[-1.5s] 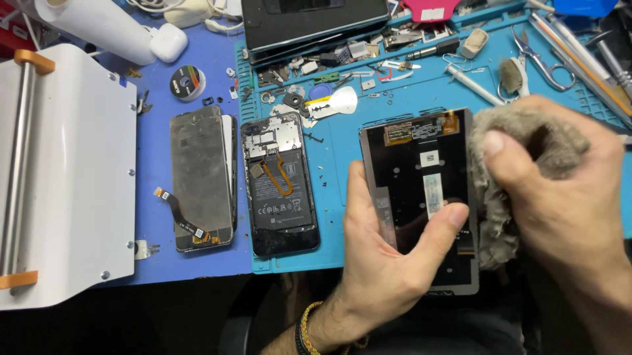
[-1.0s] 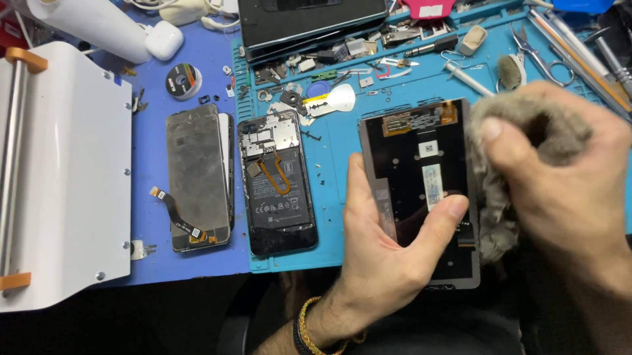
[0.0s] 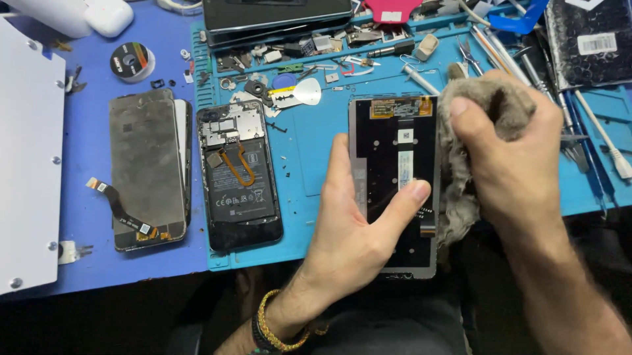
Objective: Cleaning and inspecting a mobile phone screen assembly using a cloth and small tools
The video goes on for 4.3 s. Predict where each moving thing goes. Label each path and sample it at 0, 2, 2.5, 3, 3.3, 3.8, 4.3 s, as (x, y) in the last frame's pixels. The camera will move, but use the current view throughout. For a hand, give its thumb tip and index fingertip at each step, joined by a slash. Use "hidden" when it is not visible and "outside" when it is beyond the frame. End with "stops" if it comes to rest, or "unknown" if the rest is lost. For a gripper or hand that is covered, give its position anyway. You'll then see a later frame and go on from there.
black phone screen assembly with white sticker: (395, 185) (351, 161) (388, 290) (392, 265) stops
grey cleaning cloth: (474, 138) (464, 332) (503, 268) (527, 231) (470, 206) (458, 206) (447, 204)
left hand: (422, 178)/(396, 145) (369, 161)/(341, 131) (397, 283)/(405, 253) (392, 268)/(411, 266) (391, 267)/(405, 260) (390, 272)/(400, 272) (388, 271)/(396, 266)
right hand: (452, 100)/(449, 109) (458, 328)/(435, 319) unknown

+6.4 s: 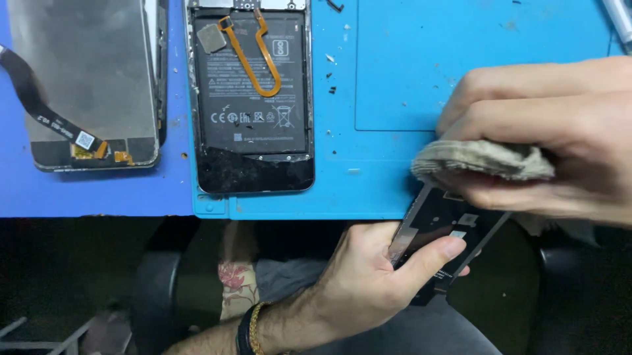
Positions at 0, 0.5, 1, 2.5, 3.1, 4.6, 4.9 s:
black phone screen assembly with white sticker: (446, 232) (451, 235) (460, 246) (451, 245) (450, 247) (450, 252) (453, 253)
grey cleaning cloth: hidden hidden hidden (481, 167) (477, 170) (450, 178) (474, 169)
left hand: (457, 247)/(457, 242) (461, 248)/(463, 248) (468, 252)/(475, 250) (467, 254)/(475, 253) (465, 254)/(470, 258) (465, 260)/(462, 266) (467, 261)/(461, 263)

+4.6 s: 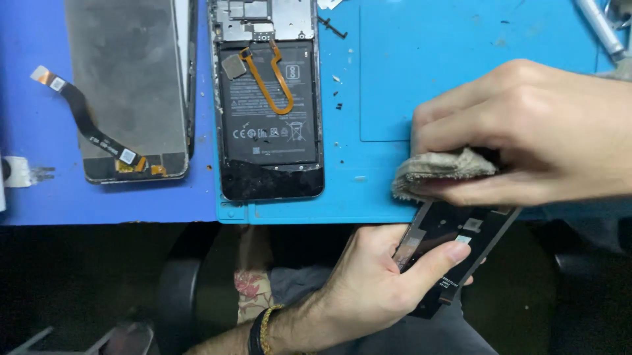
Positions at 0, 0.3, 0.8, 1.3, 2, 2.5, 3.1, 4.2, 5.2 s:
black phone screen assembly with white sticker: (450, 243) (454, 244) (451, 243) (452, 244) (450, 256) (450, 246) (459, 264) (483, 60) (458, 82)
grey cleaning cloth: (444, 170) (466, 161) (458, 165) (508, 175) hidden hidden hidden outside outside
left hand: (464, 249)/(464, 256) (467, 250)/(462, 254) (466, 248)/(463, 252) (468, 246)/(474, 254) (466, 245)/(477, 233) (464, 240)/(474, 250) (469, 266)/(472, 270) (625, 76)/(578, 35) (558, 95)/(545, 70)
right hand: (443, 191)/(432, 174) (453, 189)/(452, 177) (461, 185)/(457, 167) (466, 192)/(472, 169) (558, 189)/(546, 155) (459, 218)/(456, 148) unknown

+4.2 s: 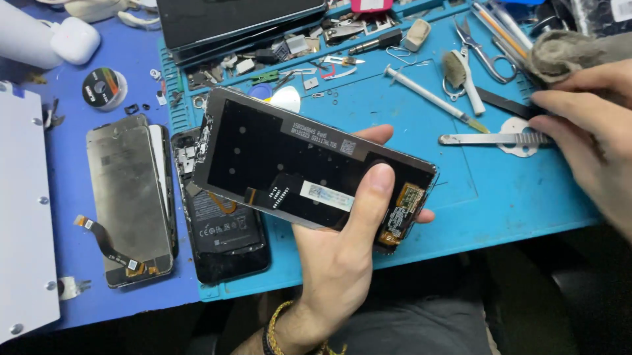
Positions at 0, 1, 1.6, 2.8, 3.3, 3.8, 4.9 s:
black phone screen assembly with white sticker: (314, 170) (317, 178) (320, 184) (326, 180) (324, 183) (322, 182) (329, 173)
black tweezers: (513, 106) hidden (500, 198) (499, 207) (496, 203) (494, 201) (512, 191)
left hand: (385, 170)/(384, 133) (369, 181)/(383, 153) (386, 179)/(387, 155) (395, 182)/(395, 158) (394, 180)/(391, 155) (386, 180)/(387, 154) (401, 189)/(410, 155)

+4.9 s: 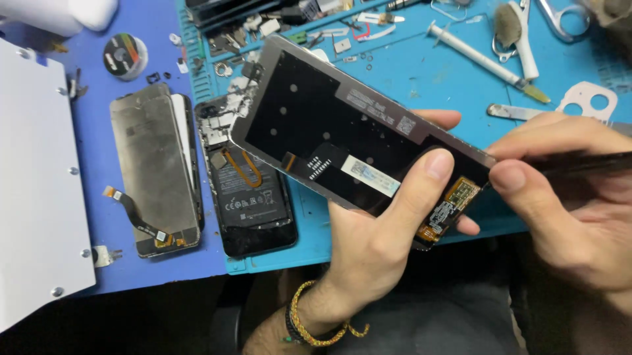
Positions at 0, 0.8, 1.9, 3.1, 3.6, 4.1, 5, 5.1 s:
black phone screen assembly with white sticker: (360, 143) (435, 144) (382, 208) (415, 199) stops
grey cleaning cloth: (614, 20) (614, 20) (614, 20) hidden hidden (595, 305) (491, 319) (487, 313)
black tweezers: (573, 164) outside hidden hidden (578, 140) stops
left hand: (444, 160)/(452, 123) (486, 189)/(410, 119) (403, 254)/(347, 153) (354, 253)/(359, 219) (412, 240)/(408, 161) outside/(503, 273) outside/(436, 317) (429, 351)/(423, 301)
right hand: (497, 164)/(494, 161) (530, 185)/(543, 180) unknown

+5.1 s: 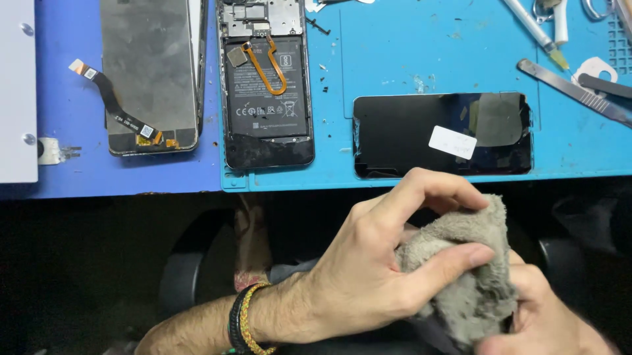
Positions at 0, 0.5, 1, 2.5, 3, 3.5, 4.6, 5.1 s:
grey cleaning cloth: (464, 271) (501, 284) (486, 277) (547, 248) (619, 175) (516, 119) (483, 113) (396, 114)
left hand: (482, 254)/(478, 208) (491, 345)/(493, 235) (502, 283)/(476, 270) (495, 271)/(494, 263) (491, 212)/(504, 195) (478, 192)/(486, 175) (453, 217)/(458, 203) (430, 219)/(453, 209)
right hand: (468, 336)/(450, 273) (489, 297)/(471, 250) (464, 297)/(454, 250) (583, 309)/(544, 245) (572, 183)/(570, 158) (543, 159)/(534, 161) (523, 160)/(499, 143) (445, 151)/(415, 132)

